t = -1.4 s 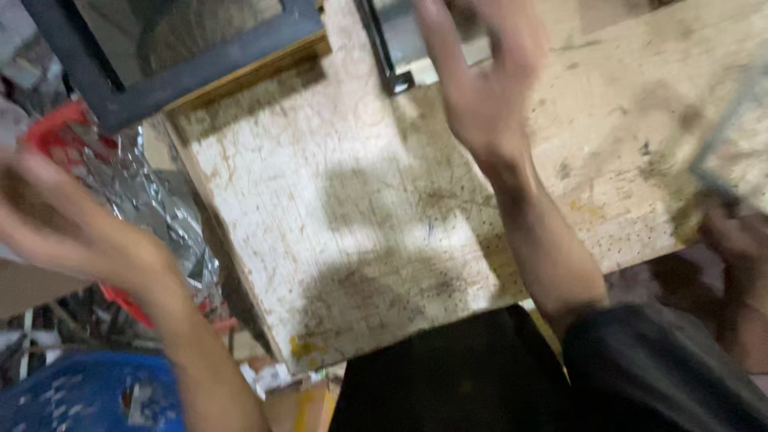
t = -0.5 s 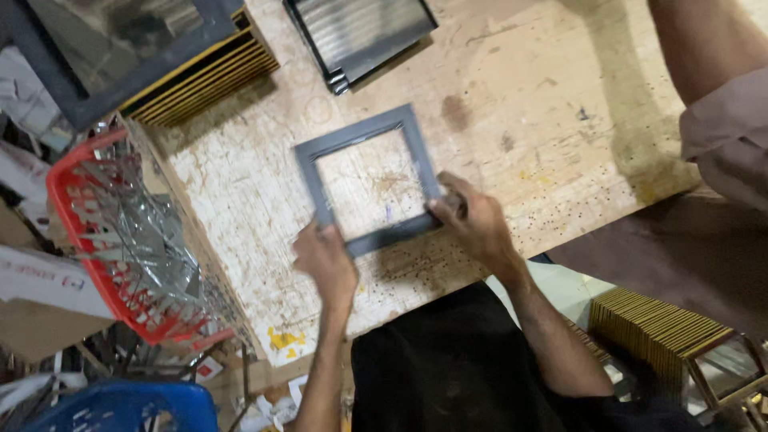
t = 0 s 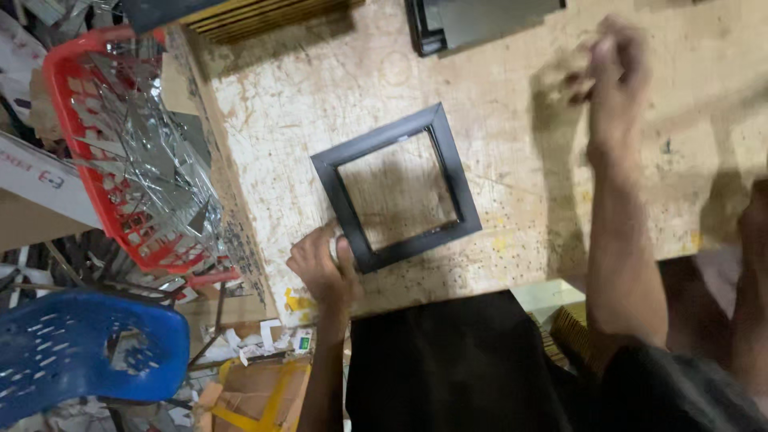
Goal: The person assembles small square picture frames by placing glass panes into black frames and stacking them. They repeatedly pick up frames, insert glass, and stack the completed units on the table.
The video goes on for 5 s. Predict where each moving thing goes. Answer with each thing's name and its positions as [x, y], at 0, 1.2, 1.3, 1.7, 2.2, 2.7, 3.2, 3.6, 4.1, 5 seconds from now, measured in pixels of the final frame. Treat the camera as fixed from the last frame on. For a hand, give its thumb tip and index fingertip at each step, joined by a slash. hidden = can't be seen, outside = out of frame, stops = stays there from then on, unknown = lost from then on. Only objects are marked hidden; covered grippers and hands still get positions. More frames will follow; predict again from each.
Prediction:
black square picture frame: [396, 186] [390, 205] [388, 203] [386, 201] [389, 198] [382, 192] outside outside outside hidden
square mirror pane: hidden [402, 184] [399, 186] [391, 177] [390, 183] [386, 188] outside outside outside hidden
stack of gold-edged black frames: [246, 12] [246, 12] [246, 12] [246, 12] [246, 12] [246, 12] [246, 12] outside outside [329, 137]
left hand: [346, 240]/[334, 221] [360, 225]/[338, 199] [361, 225]/[336, 198] [363, 224]/[336, 196] [358, 227]/[337, 202] [354, 223]/[316, 211] outside outside outside [306, 233]/[301, 203]
right hand: [601, 43]/[597, 25] [467, 206]/[470, 176] [459, 207]/[464, 177] [454, 201]/[459, 172] [439, 218]/[450, 172] [446, 210]/[464, 179] outside outside outside/[323, 1] [418, 168]/[392, 129]

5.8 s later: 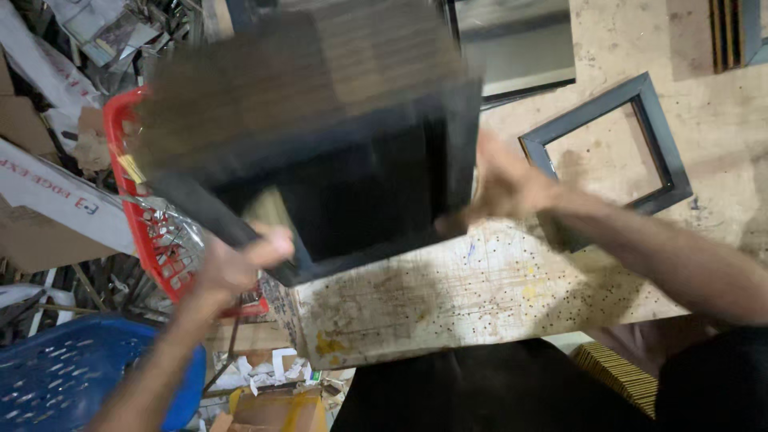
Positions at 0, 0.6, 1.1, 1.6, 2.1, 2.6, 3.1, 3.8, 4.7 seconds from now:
stack of gold-edged black frames: [318, 144] [306, 37] [313, 36] [304, 33] stops
black square picture frame: [606, 162] [606, 162] [606, 162] [606, 162] [461, 199] [435, 234] [435, 230] [434, 222] [410, 215]
square mirror pane: hidden hidden hidden hidden hidden hidden [634, 46] hidden [408, 214]
left hand: [281, 243]/[281, 236] outside outside [116, 193]/[134, 188] [419, 248]/[387, 217] [375, 282]/[357, 255] [380, 274]/[358, 249] [378, 269]/[359, 246] [385, 274]/[364, 252]
right hand: [439, 227]/[420, 114] outside outside [688, 58]/[686, 55] [522, 232]/[527, 192] [570, 61]/[597, 32] [710, 49]/[720, 43] unknown

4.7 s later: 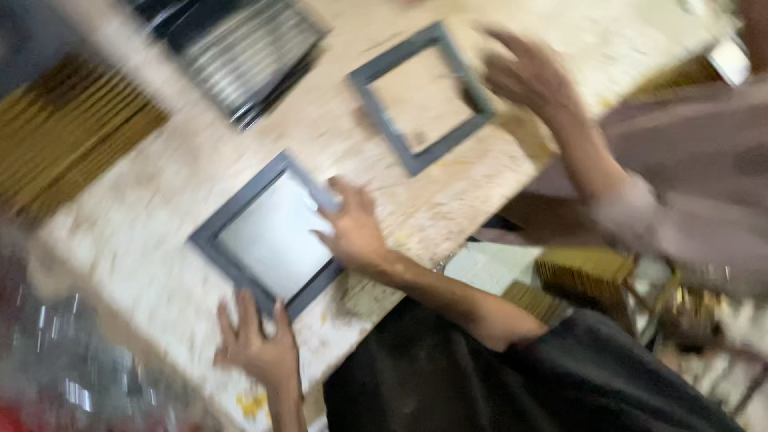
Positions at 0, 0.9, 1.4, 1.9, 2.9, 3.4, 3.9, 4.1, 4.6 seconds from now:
black square picture frame: [276, 236] [300, 247] [125, 170] outside outside outside hidden hidden hidden
square mirror pane: [277, 236] [299, 245] [127, 163] outside outside outside hidden hidden hidden
black square picture frame: [422, 98] [422, 98] [422, 98] [422, 98] [273, 234] [282, 233] [275, 222] [270, 221] [270, 228]
square mirror pane: hidden hidden hidden hidden hidden [271, 51] [295, 203] [275, 221] [269, 227]
left hand: [281, 301]/[249, 293] [280, 307]/[249, 299] [39, 281]/outside outside [259, 312]/[246, 311] [268, 311]/[254, 306] [270, 294]/[238, 282] [265, 288]/[238, 274] [276, 283]/[240, 274]
right hand: [316, 235]/[313, 203] [345, 233]/[350, 180] [244, 127]/[231, 72] [194, 8]/outside [349, 212]/[333, 189] [323, 11]/[329, 7] [352, 209]/[342, 167] [332, 228]/[326, 183] [319, 227]/[306, 196]

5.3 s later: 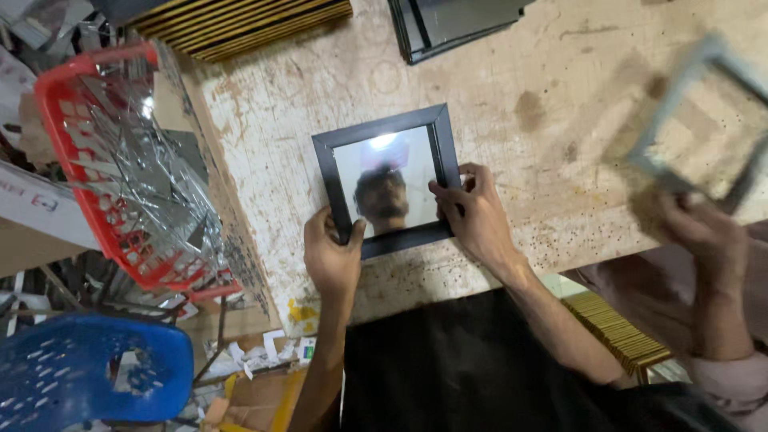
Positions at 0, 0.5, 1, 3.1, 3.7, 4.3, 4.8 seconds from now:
black square picture frame: [388, 181] outside outside hidden hidden hidden hidden
square mirror pane: [386, 181] outside outside hidden hidden hidden hidden
black square picture frame: [708, 126] [708, 126] [708, 126] [400, 176] [393, 167] [392, 173] outside
square mirror pane: hidden hidden hidden hidden [398, 162] [390, 172] outside
left hand: [362, 224]/[329, 210] [147, 74]/[79, 47] unknown
right hand: [443, 203]/[435, 187] outside outside unknown

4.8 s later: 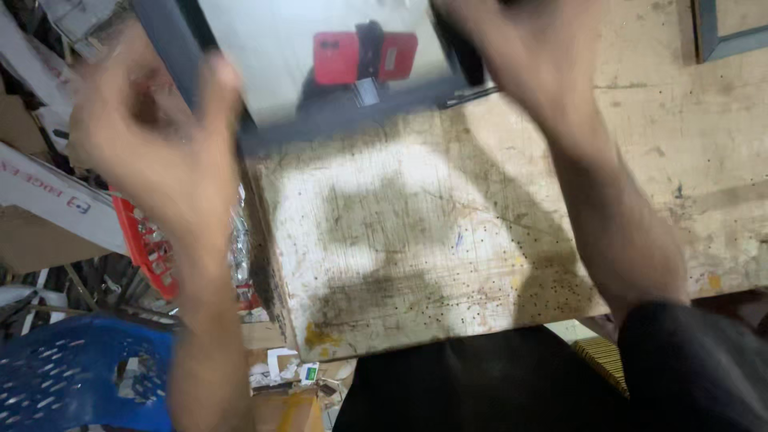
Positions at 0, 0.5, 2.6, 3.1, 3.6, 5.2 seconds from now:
black square picture frame: [312, 54] outside hidden hidden hidden hidden
square mirror pane: [318, 48] outside hidden hidden hidden hidden
black square picture frame: hidden hidden [409, 205] [409, 193] [396, 194] outside
square mirror pane: hidden hidden [583, 67] [427, 204] [400, 204] hidden
left hand: [230, 100]/[183, 72] [150, 73]/[123, 62] [371, 266]/[347, 243] [364, 235]/[347, 208] [370, 244]/[342, 216] outside

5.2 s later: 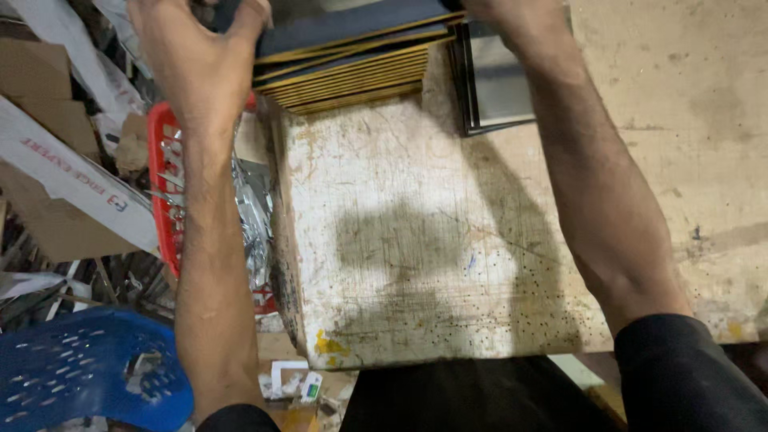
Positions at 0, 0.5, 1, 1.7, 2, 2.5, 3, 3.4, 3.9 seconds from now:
black square picture frame: [348, 14] [306, 26] hidden hidden hidden hidden hidden hidden hidden
black square picture frame: hidden hidden outside outside [574, 232] [455, 262] [453, 263] [459, 267] [459, 271]
square mirror pane: hidden hidden hidden hidden hidden [517, 102] [648, 112] [636, 166] [548, 90]
left hand: [258, 5]/outside [387, 246]/[368, 223] [418, 286]/[413, 270] [474, 274]/[470, 245] [492, 278]/[477, 243] [391, 288]/[372, 263] [395, 278]/[379, 255] [391, 268]/[377, 248] [392, 265]/[378, 245]

